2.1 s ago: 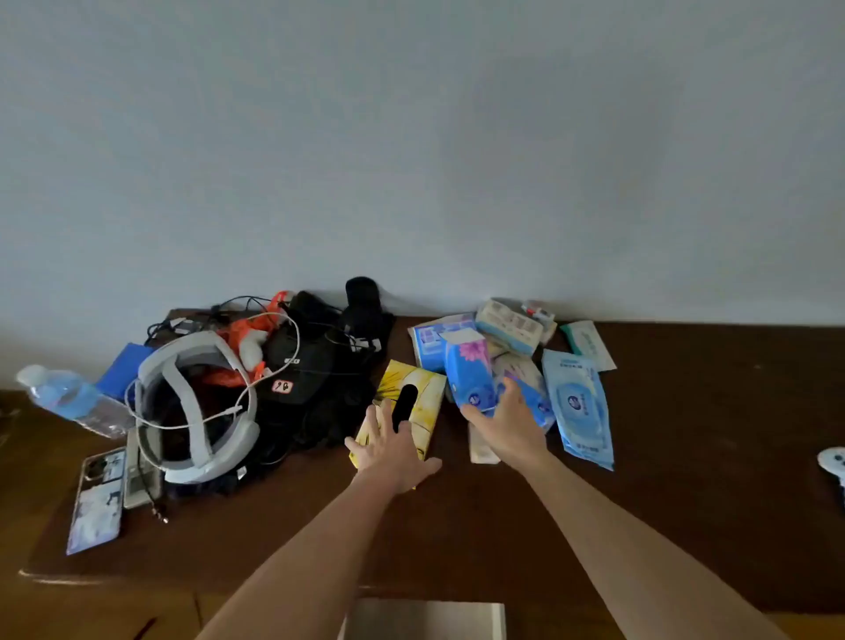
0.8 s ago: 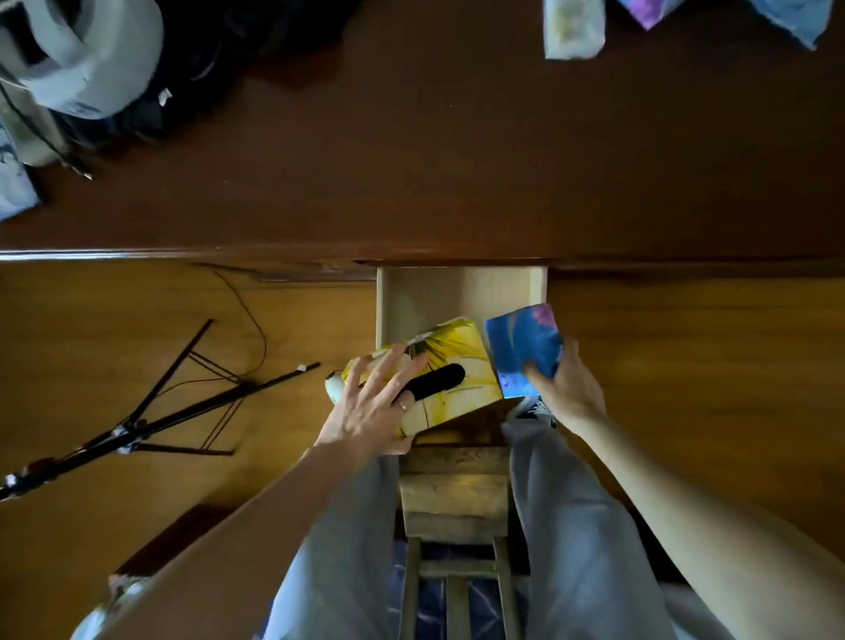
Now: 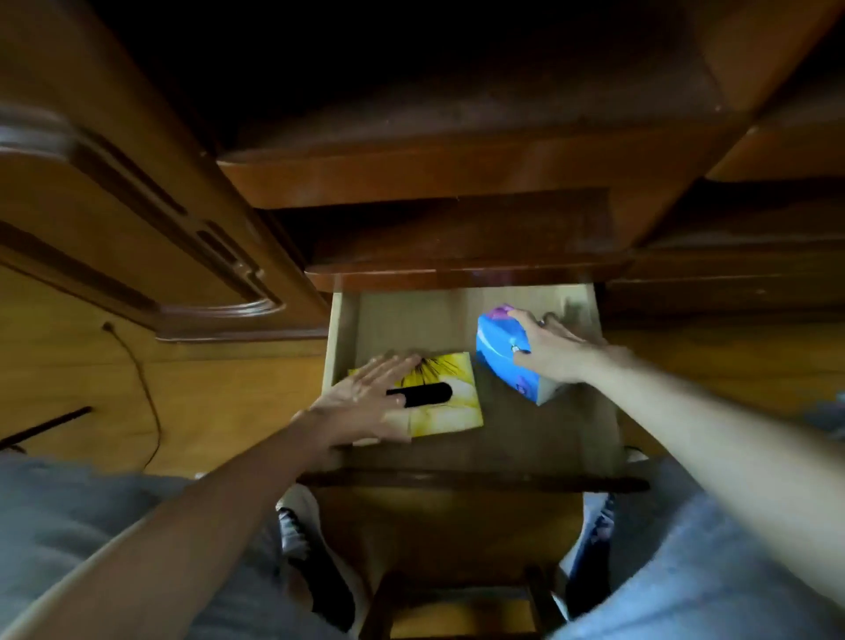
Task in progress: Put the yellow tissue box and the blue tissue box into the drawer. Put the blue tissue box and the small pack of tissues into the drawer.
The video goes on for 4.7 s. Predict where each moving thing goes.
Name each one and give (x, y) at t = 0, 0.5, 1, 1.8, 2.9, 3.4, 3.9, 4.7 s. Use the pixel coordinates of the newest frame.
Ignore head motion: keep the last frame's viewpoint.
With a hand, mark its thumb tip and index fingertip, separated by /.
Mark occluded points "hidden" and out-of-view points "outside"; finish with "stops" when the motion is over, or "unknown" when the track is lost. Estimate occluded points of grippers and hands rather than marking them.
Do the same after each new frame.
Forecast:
yellow tissue box: (416, 396) (413, 415) (409, 431) (409, 429) hidden hidden hidden hidden
blue tissue box: (515, 354) (528, 376) (527, 393) (495, 423) hidden hidden hidden hidden
left hand: (409, 431)/(412, 391) (432, 416)/(418, 354) (430, 444)/(419, 382) (435, 424)/(420, 384) outside outside outside outside
right hand: (513, 347)/(509, 302) (534, 380)/(535, 328) (526, 390)/(541, 333) (493, 442)/(514, 377) outside outside outside outside

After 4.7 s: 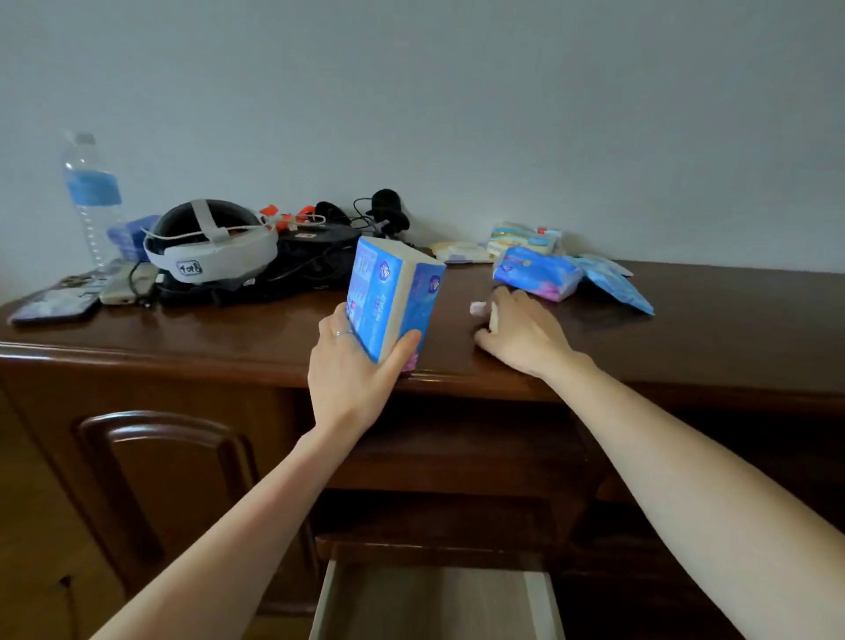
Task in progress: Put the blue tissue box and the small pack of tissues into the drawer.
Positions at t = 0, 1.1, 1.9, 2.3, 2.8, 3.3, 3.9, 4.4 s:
blue tissue box: (392, 302) outside outside outside outside outside outside outside
small white and yellow tissue packet: (481, 310) outside outside outside outside outside stops
small white and yellow tissue packet: (495, 317) outside hidden hidden hidden hidden hidden hidden
left hand: (415, 332)/(356, 304) outside/(455, 624) outside/(506, 631) outside outside outside/(519, 631) outside outside
right hand: (475, 333)/(490, 314) outside outside outside outside outside outside outside

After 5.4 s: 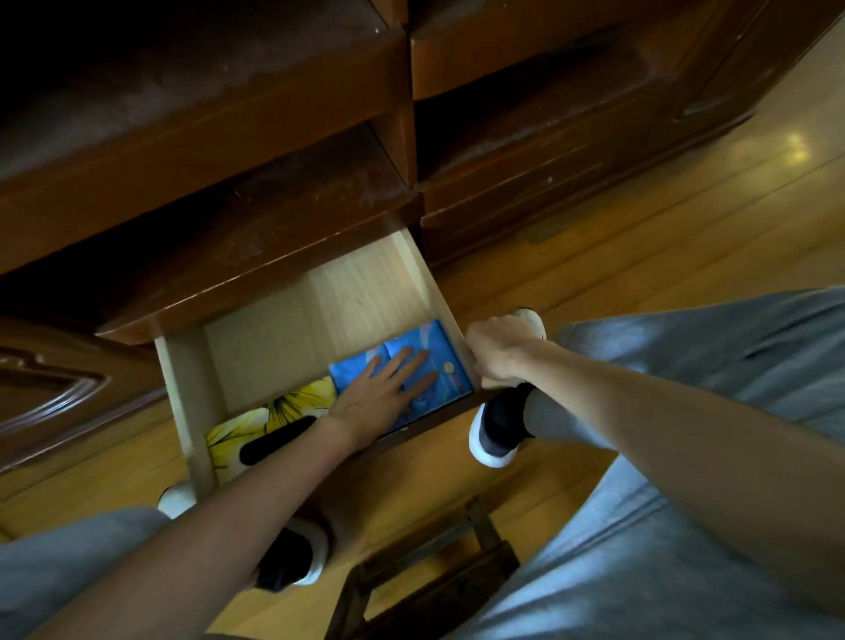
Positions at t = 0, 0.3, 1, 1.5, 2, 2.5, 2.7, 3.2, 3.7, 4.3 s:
small white and yellow tissue packet: (495, 381) (493, 381) (356, 359) (260, 409) (192, 409) (154, 424) (136, 435) (225, 380) (287, 383) (279, 385)
small white and yellow tissue packet: hidden hidden (401, 367) (304, 382) (346, 336) (258, 383) (232, 403) stops
left hand: (407, 406)/(436, 370) (358, 385)/(426, 376) (354, 358)/(350, 355) (258, 415)/(245, 404) (190, 422)/(168, 394) (153, 441)/(120, 426) (140, 444)/(103, 445) (156, 404)/(155, 407) (178, 438)/(184, 428) (131, 387)/(140, 373)
right hand: (482, 355)/(484, 360) (473, 352)/(479, 350) (343, 320)/(350, 326) (312, 344)/(312, 355) (361, 328)/(357, 303) (276, 370)/(280, 361) (243, 398)/(248, 390) (227, 360)/(228, 352) (289, 390)/(319, 374) (256, 324)/(267, 317)

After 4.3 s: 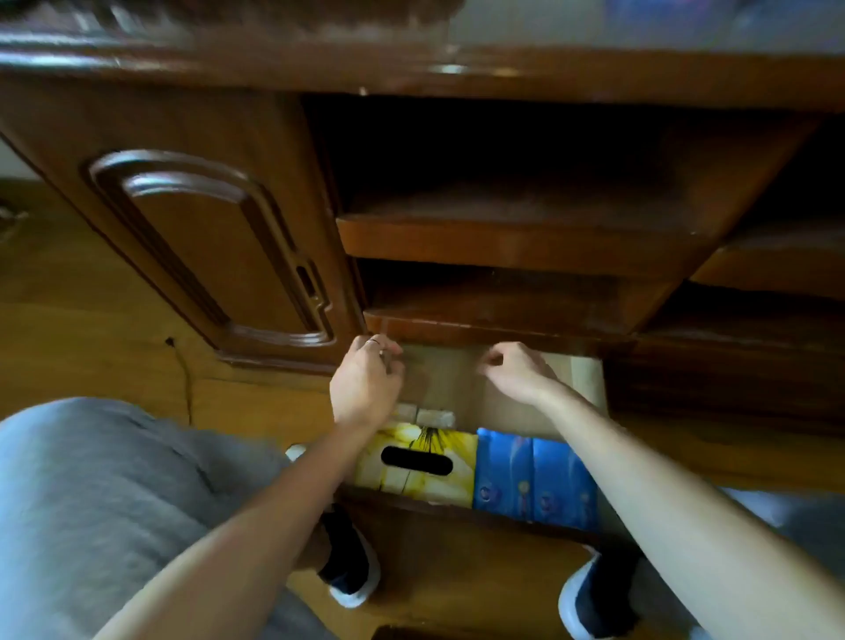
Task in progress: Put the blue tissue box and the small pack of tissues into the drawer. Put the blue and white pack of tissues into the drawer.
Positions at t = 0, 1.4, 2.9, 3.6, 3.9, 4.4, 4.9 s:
soft blue and pink tissue pack: hidden outside (429, 350) (378, 352) (388, 371) (390, 401) (428, 408)
flat white and brown wipes pack: hidden outside (545, 385) (436, 380) (448, 374) (431, 365) (444, 360)
left hand: (391, 358)/(399, 353) outside (423, 369)/(408, 352) (378, 371)/(369, 375) (382, 393)/(369, 378) (380, 425)/(365, 392) (415, 441)/(408, 391)
right hand: (474, 365)/(478, 364) outside (570, 408)/(583, 422) (473, 394)/(439, 365) (476, 386)/(487, 374) (458, 371)/(472, 350) (441, 404)/(442, 388)

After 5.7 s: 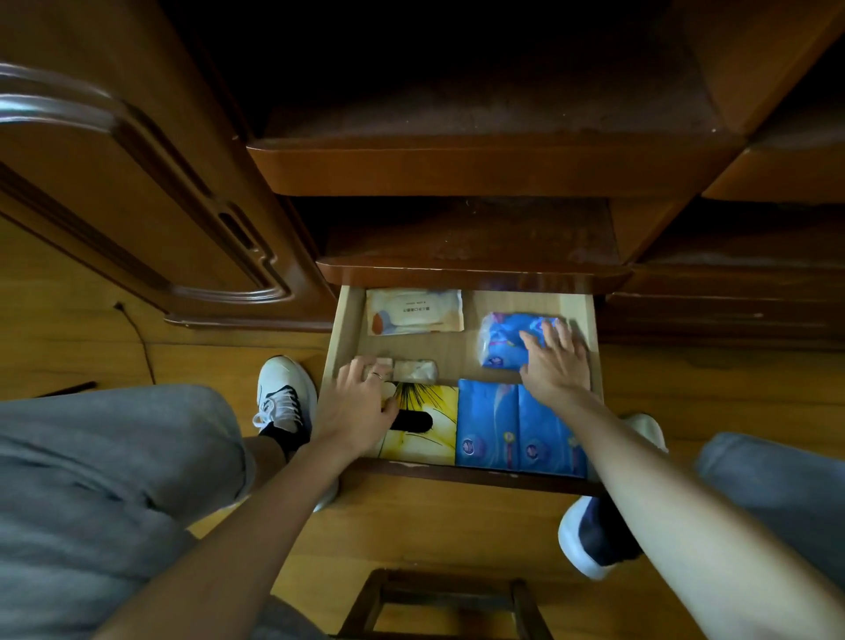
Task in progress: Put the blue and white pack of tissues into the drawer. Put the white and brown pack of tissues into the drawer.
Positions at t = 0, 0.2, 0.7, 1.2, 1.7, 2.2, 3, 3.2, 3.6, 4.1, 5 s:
soft blue and pink tissue pack: (519, 340) (520, 355) (529, 357) stops
flat white and brown wipes pack: hidden hidden outside outside outside outside outside outside outside (458, 261) (419, 306)
small white and yellow tissue packet: hidden hidden outside outside outside outside outside outside outside (557, 281) (515, 381)
left hand: (394, 398)/(387, 370) (402, 424)/(398, 395) (428, 200)/(440, 181) outside outside outside outside outside outside (441, 342)/(431, 221) (386, 344)/(419, 296)
right hand: (530, 363)/(527, 326) (534, 375)/(535, 380) (617, 147)/(589, 143) outside outside outside outside outside outside (528, 294)/(554, 251) (489, 391)/(507, 368)

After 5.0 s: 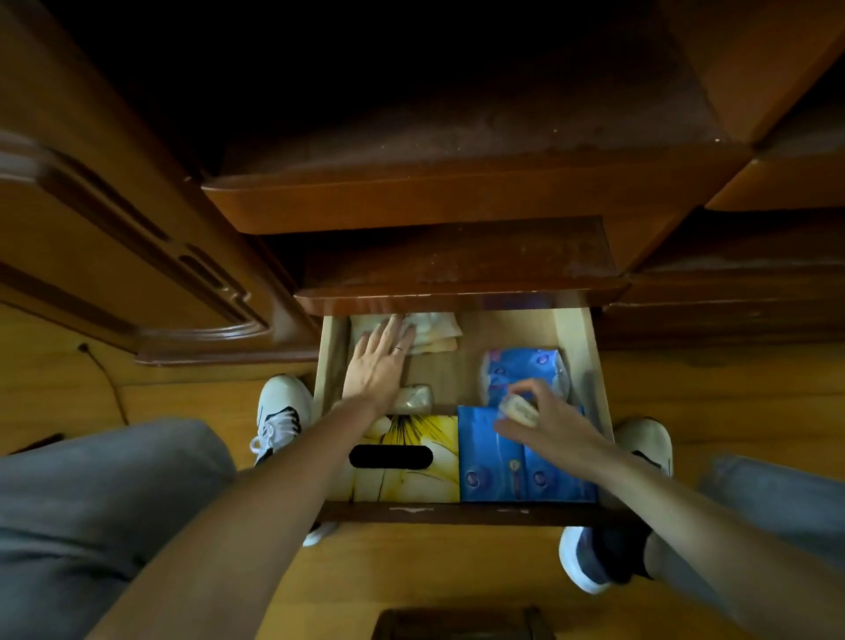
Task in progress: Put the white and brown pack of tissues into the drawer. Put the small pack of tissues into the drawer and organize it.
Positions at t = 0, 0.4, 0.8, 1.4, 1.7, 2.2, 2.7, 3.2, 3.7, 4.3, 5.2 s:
small white and yellow tissue packet: (519, 410) (433, 373) (439, 378) (438, 390) (439, 395) (437, 393) (439, 453) hidden hidden hidden hidden
left hand: (377, 373)/(409, 320) (397, 402)/(402, 396) (413, 402)/(421, 399) (410, 401)/(412, 398) (411, 399)/(410, 387) (408, 396)/(412, 379) (342, 292)/(357, 274) outside outside outside outside
right hand: (493, 425)/(508, 395) (442, 386)/(430, 367) (443, 381)/(432, 343) (434, 383)/(452, 365) (435, 392)/(450, 373) (439, 390)/(434, 364) (483, 269)/(453, 266) outside outside outside outside

